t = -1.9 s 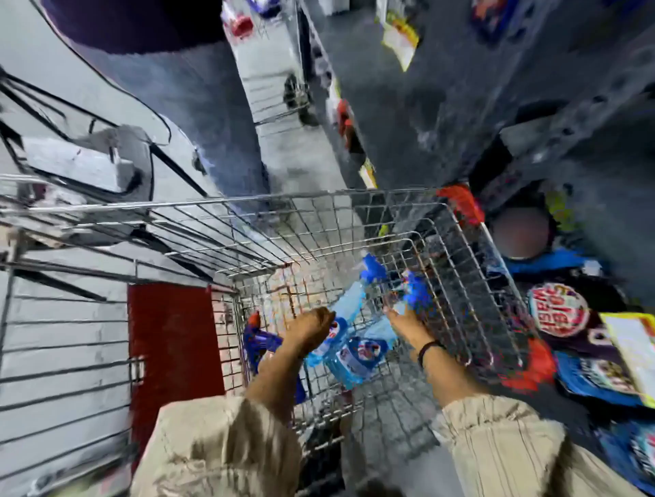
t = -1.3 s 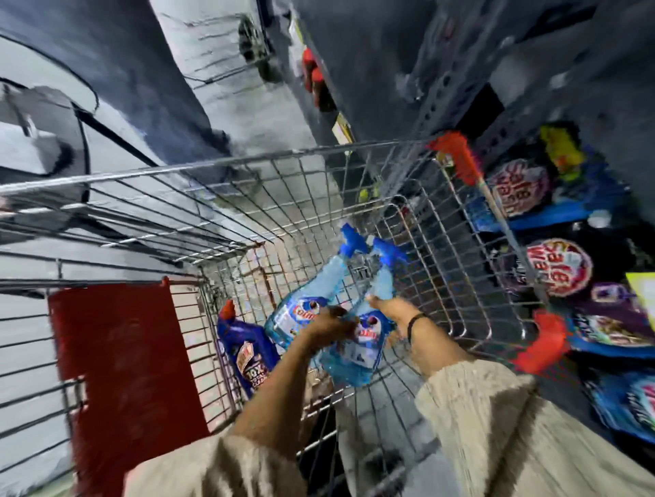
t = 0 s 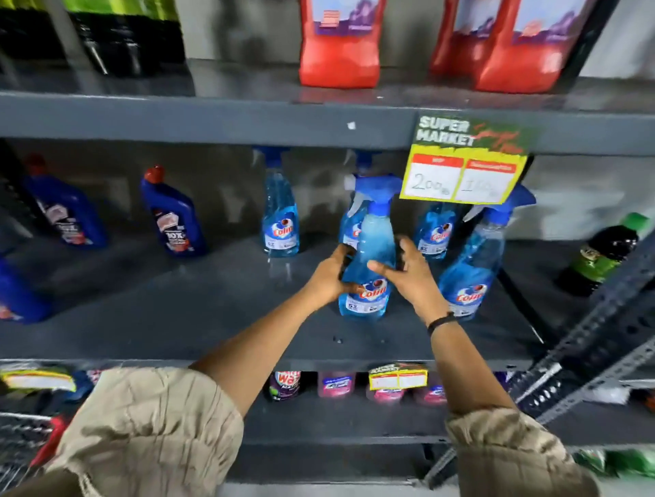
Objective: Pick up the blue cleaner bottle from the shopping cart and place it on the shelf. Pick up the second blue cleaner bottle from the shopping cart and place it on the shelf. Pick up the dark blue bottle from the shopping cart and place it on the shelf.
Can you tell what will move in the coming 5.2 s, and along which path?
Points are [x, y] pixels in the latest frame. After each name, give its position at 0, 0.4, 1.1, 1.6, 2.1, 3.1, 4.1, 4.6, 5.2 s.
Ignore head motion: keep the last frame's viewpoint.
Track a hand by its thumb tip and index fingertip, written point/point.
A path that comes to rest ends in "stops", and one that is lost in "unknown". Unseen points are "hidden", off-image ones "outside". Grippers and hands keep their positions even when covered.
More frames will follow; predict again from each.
light blue Colin spray bottle: [372, 258] [369, 275] stops
light blue Colin spray bottle: outside outside outside outside outside [200, 375] [269, 259] [276, 260] [276, 260]
left hand: [366, 295]/[356, 261] [352, 287]/[346, 263] outside outside outside [185, 375]/[190, 393] [256, 290]/[252, 268] [78, 329]/[94, 315] outside
right hand: [360, 262]/[379, 243] [373, 259]/[399, 236] outside outside outside [201, 355]/[217, 367] [272, 287]/[289, 261] [156, 321]/[158, 311] outside

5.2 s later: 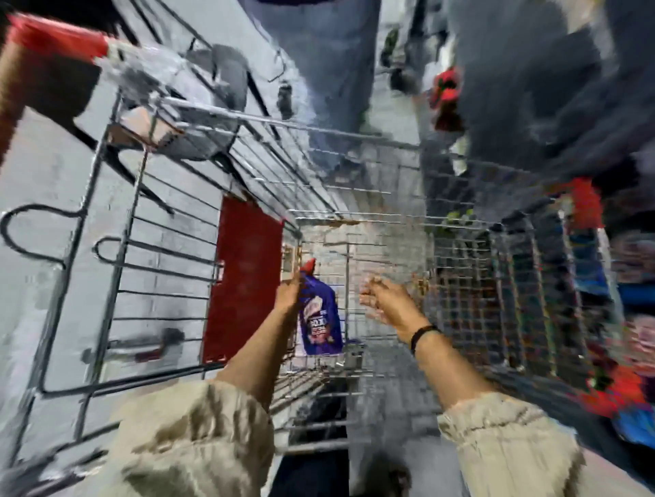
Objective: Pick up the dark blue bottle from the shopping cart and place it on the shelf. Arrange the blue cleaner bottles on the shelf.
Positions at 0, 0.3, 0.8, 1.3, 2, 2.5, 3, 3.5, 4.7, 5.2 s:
dark blue Harpic bottle with red cap: [319, 313] [317, 309] [344, 296] outside hidden outside outside hidden hidden hidden
left hand: [300, 272]/[313, 287] [306, 312]/[314, 327] [338, 290]/[340, 306] [522, 443]/[518, 471] outside outside outside outside unknown
right hand: [364, 281]/[362, 285] [330, 313]/[339, 314] [345, 286]/[357, 303] outside/[523, 481] unknown

